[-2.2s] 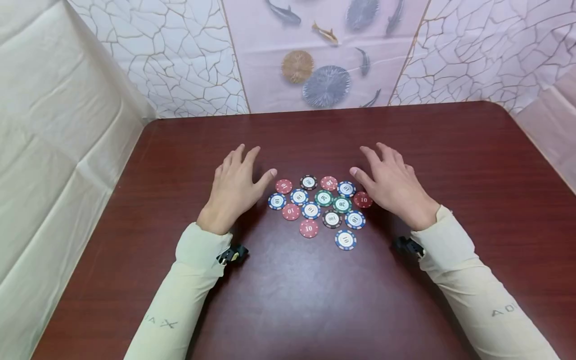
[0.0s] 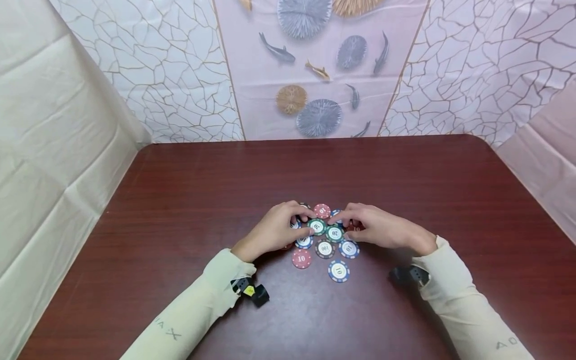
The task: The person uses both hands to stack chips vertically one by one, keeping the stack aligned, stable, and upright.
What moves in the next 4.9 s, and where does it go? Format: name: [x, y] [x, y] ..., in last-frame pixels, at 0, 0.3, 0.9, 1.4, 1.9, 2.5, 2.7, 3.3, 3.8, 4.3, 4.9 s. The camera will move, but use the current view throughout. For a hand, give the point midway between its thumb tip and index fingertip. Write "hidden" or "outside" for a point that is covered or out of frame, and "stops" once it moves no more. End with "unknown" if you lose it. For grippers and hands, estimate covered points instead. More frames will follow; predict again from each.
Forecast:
green poker chip: [334, 233] [334, 233] [333, 232] [337, 228] [332, 223] [329, 225] [328, 226] [322, 225] stops
right hand: [341, 230] [339, 231] [339, 232] [340, 229] [335, 224] [331, 229] [330, 229] [325, 226] stops

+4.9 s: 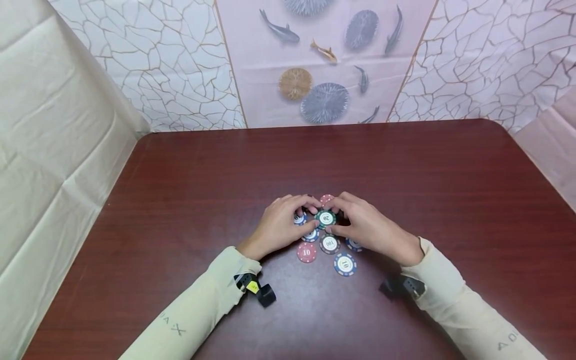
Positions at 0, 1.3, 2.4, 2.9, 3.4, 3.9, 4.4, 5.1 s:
blue and white poker chip: hidden [350, 204] [339, 204] [330, 216] [326, 219] stops
right hand: [331, 219] [352, 205] [341, 204] [333, 214] [331, 219] [331, 218] [341, 209] [337, 200]

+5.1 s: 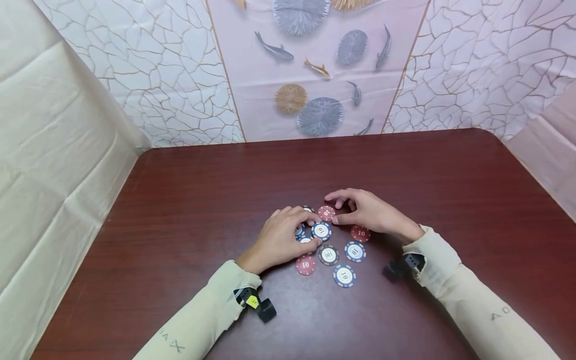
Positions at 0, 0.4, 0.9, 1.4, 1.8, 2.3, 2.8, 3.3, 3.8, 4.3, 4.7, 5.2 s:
red poker chip: [327, 213] [327, 216] [333, 216] [335, 218] [336, 220] [332, 225] [328, 230] [323, 231] stops
right hand: [334, 210] [333, 215] [336, 217] [338, 220] [338, 221] [334, 227] [332, 231] [330, 229] [328, 227] [330, 226] [347, 216] [362, 225]

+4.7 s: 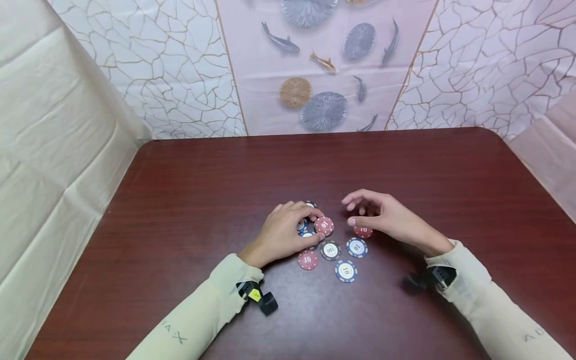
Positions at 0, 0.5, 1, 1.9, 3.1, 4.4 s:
red poker chip: [363, 230] [363, 230] [363, 229] [366, 229] [360, 224] [332, 224]
right hand: [350, 213] [365, 222] [364, 230] [366, 233] [360, 224] [338, 224]

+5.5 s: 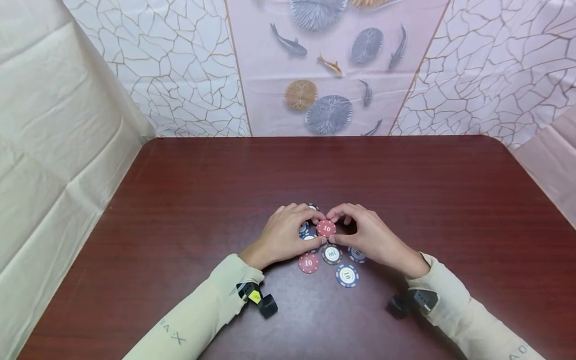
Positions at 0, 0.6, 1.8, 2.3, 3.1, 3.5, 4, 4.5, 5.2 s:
blue and white poker chip: [357, 254] [357, 254] [357, 254] [361, 252] [360, 243] [357, 233] [346, 224] [335, 223] [330, 227]
right hand: [334, 227] [336, 228] [361, 252] [362, 255] [361, 244] [359, 235] [349, 227] [339, 226] [336, 224]

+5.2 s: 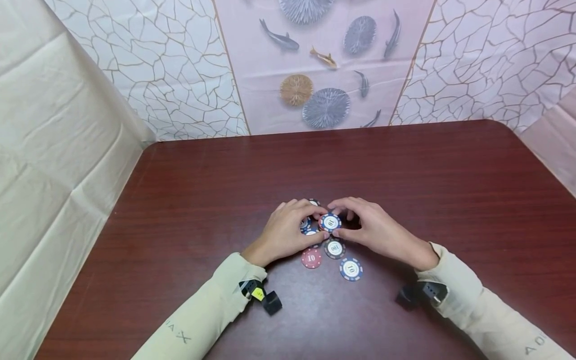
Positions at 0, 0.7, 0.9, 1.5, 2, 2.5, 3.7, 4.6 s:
right hand: [336, 219] [335, 218] [337, 216] [350, 222] [357, 241] [352, 265] [350, 265] [352, 260]

